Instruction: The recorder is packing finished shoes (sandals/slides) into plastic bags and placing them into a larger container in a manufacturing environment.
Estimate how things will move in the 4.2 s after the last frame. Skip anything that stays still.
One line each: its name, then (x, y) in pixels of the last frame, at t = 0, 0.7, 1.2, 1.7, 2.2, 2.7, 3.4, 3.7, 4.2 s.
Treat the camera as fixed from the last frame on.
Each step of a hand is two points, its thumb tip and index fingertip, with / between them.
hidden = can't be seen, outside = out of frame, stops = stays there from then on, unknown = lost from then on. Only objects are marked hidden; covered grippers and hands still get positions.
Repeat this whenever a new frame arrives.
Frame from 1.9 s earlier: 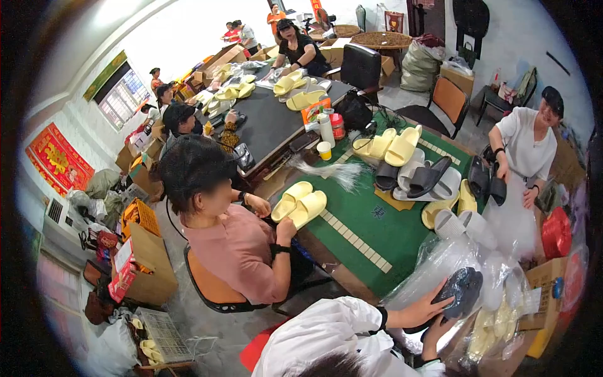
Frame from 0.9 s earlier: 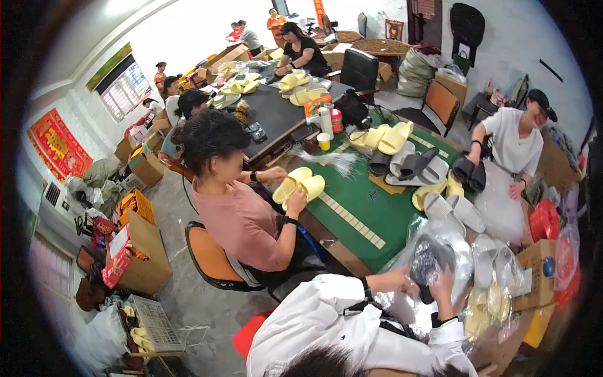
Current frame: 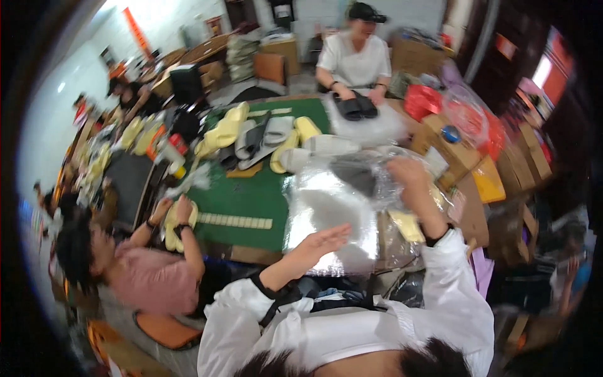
pair of black slides: (363, 176) (397, 171) stops
clear plastic bag: (363, 179) (397, 177) stops
black slide: (254, 137) (254, 137) (254, 137) (264, 137) (235, 117) (339, 215) (355, 297) (335, 273) (322, 248)
black slide: (227, 156) (227, 156) hidden hidden hidden (295, 157) (350, 226) (375, 221) (372, 236)
left hand: (340, 242)/(348, 226) (105, 332)/(136, 292) (252, 156)/(252, 154) (262, 158)/(261, 157) (232, 146)/(235, 141) (270, 212)/(282, 185) (299, 275)/(315, 256) (292, 255)/(305, 242) (301, 227)/(312, 222)
right hand: (401, 176)/(391, 168) (375, 215)/(376, 199) (321, 259)/(321, 251) (327, 278)/(331, 277) (330, 256)/(333, 250) (348, 210)/(344, 205) (369, 222)/(363, 223) (390, 225)/(386, 221) (380, 240)/(382, 240)

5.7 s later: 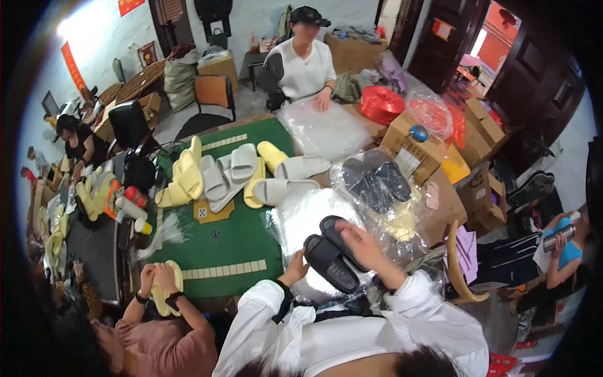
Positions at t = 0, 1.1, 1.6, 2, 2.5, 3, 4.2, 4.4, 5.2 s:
black slide: (331, 264) (344, 263) (344, 263) (344, 263) (344, 263) (331, 256) (343, 307) (340, 295) (304, 242)
black slide: (345, 242) (401, 248) (401, 248) (401, 248) (355, 238) (345, 234) (346, 290) (351, 276) (326, 227)
left hand: (307, 265)/(301, 248) outside/(516, 347) unknown
right hand: (345, 241)/(343, 228) (569, 263)/(572, 216) unknown

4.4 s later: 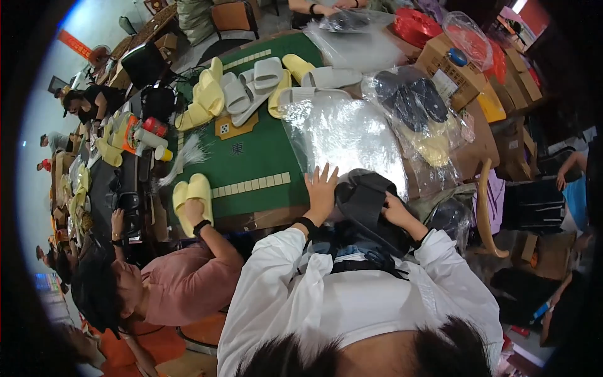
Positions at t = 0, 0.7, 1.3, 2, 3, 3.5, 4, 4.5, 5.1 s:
black slide: (366, 215) (332, 152) (327, 149) (358, 104) (403, 97) stops
black slide: (379, 196) (356, 137) (349, 128) (375, 99) (428, 90) stops
clear plastic bag: (344, 146) (336, 151) (331, 144) (358, 115) (415, 100) stops
pair of yellow slides: (193, 204) (193, 204) (193, 204) (193, 204) (248, 150) (246, 145) (362, 147) (371, 167) (366, 166)
left hand: (334, 181)/(337, 169) (354, 189)/(351, 172) (341, 184)/(323, 160) (358, 152)/(349, 129) (251, 143)/(255, 146) (250, 145)/(248, 142) (346, 157)/(353, 158) (345, 218)/(343, 214) (347, 224)/(353, 218)
right hand: (377, 210)/(372, 195) (351, 171)/(355, 167) (331, 144)/(330, 131) (413, 118)/(405, 104) (427, 154)/(429, 134) (371, 186)/(370, 168) (377, 178)/(386, 157) (382, 160)/(388, 148) (355, 178)/(358, 169)

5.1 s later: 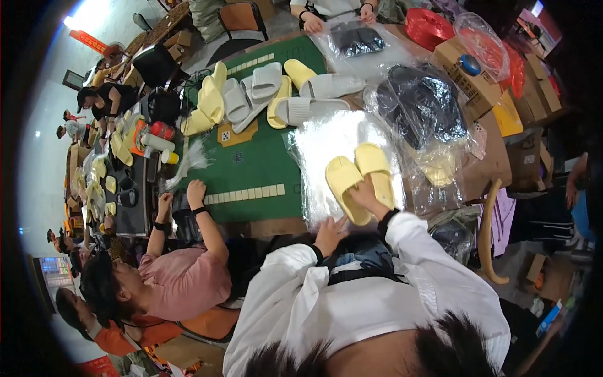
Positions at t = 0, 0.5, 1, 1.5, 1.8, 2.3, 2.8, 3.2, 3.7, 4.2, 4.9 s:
pair of yellow slides: (360, 182) (395, 227) (392, 238) (391, 221) (387, 211) (364, 186) (331, 161) (263, 190) (260, 195) (271, 189) (340, 206)
clear plastic bag: hidden (347, 168) (348, 166) (346, 168) (341, 170) (338, 173) (319, 164) (275, 187) (279, 188) (285, 192) (341, 189)
left hand: (340, 237)/(347, 231) (348, 214)/(348, 202) (341, 205)/(340, 205) (342, 205)/(341, 200) (345, 210)/(346, 199) (364, 224)/(375, 216) (341, 235)/(352, 231) (255, 182)/(263, 177) (230, 190)/(235, 186) (297, 224)/(257, 188) (321, 195)/(321, 185)
right hand: (351, 192)/(355, 182) (409, 220)/(401, 219) (398, 235)/(392, 234) (392, 221)/(386, 216) (387, 212)/(386, 206) (366, 197)/(370, 189) (326, 170)/(334, 160) (293, 182)/(292, 167) (316, 164)/(317, 169) (287, 159)/(278, 163) (408, 156)/(417, 125)

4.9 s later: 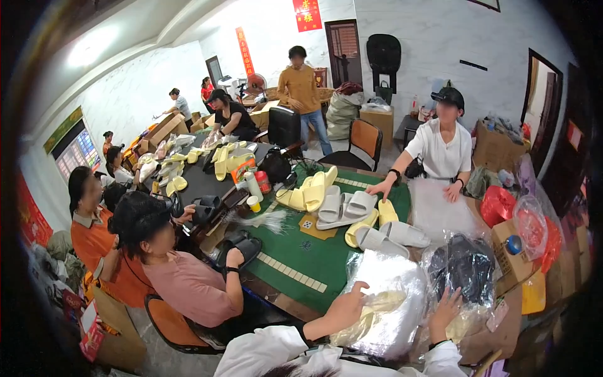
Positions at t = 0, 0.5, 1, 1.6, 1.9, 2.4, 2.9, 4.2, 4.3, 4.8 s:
pair of black slides: hidden hidden (429, 272) (429, 282) (435, 275) (412, 272) (399, 285) (371, 306) (379, 296) (378, 294)
clear plastic bag: hidden hidden (429, 278) (428, 288) (433, 280) (410, 274) (397, 291) hidden hidden hidden
black slide: (449, 270) (435, 271) (392, 279) (380, 298) (371, 303) hidden hidden hidden hidden hidden
black slide: (475, 270) (459, 259) hidden hidden hidden hidden hidden hidden hidden hidden
clear plastic bag: (461, 275) (446, 267) (388, 273) (380, 297) (374, 301) hidden hidden hidden hidden hidden
pair of yellow slides: (372, 311) (367, 290) (356, 291) (359, 289) (356, 286) (361, 298) (364, 284) (336, 302) (338, 302) (332, 303)
clear plastic bag: (375, 306) (367, 286) (360, 284) (361, 282) (361, 279) (367, 287) (365, 280) hidden hidden hidden
bagged pair of gray slides: hidden hidden hidden (434, 243) (434, 243) (434, 243) (434, 243) (418, 264) (421, 273) (424, 278)
bagged pair of yellow slides: (453, 317) (453, 317) (453, 317) (453, 317) (453, 317) (453, 317) (453, 317) (453, 317) (453, 317) (450, 296)
left hand: (361, 301)/(365, 295) (384, 289)/(382, 284) (380, 302)/(380, 284) (361, 298)/(366, 282) (359, 292)/(362, 277) (376, 299)/(379, 285) (368, 297)/(366, 292) (358, 274)/(360, 267) (355, 275)/(358, 267) (348, 273)/(350, 266)
right hand: (434, 311)/(453, 287) (444, 277)/(444, 275) (391, 286)/(389, 284) (440, 315)/(452, 314) (448, 283)/(450, 283) (383, 274)/(379, 277) (463, 294)/(476, 307) (379, 297)/(380, 294) (419, 296)/(423, 295) (462, 304)/(460, 310)

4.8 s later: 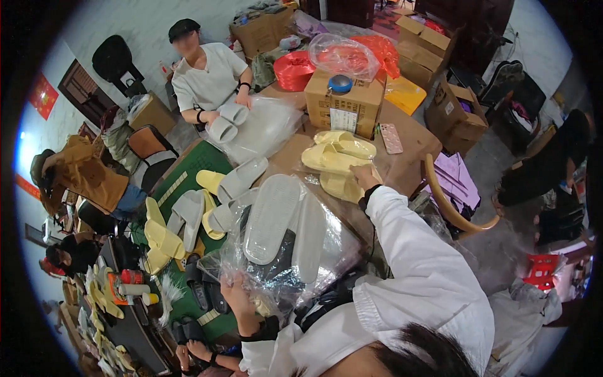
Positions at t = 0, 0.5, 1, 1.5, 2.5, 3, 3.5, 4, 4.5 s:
pair of black slides: (275, 262) (279, 262) (274, 269) (273, 277) hidden hidden hidden hidden hidden
pair of yellow slides: (264, 302) (265, 300) (263, 303) (261, 302) (418, 300) (434, 285) (449, 285) (466, 274) (400, 265)
clear plastic bag: hidden hidden hidden hidden hidden (433, 289) (447, 288) (465, 277) (399, 268)
bagged pair of gray slides: (283, 224) (296, 222) (294, 229) (295, 251) hidden hidden hidden hidden hidden
bagged pair of yellow slides: (334, 172) (348, 179) (339, 172) (351, 183) (505, 279) (498, 256) (493, 257) (505, 249) (489, 240)
bagged pair of yellow slides: (346, 144) (346, 144) (346, 144) (367, 164) (506, 277) (502, 278) (514, 278) (531, 271) (461, 252)
left hand: (240, 272)/(234, 265) (242, 271)/(234, 263) (240, 273)/(230, 263) (240, 271)/(237, 265) (452, 283)/(453, 277) (462, 289)/(466, 287) (431, 270)/(432, 263) (377, 287)/(383, 282) (388, 276)/(395, 271)
right hand: (352, 164)/(357, 168) (368, 197)/(377, 200) (367, 193)/(370, 195) (373, 184)/(372, 186) (447, 319)/(478, 297) (463, 302)/(484, 287) (480, 301)/(492, 291) (495, 302)/(511, 288) (423, 285)/(440, 269)

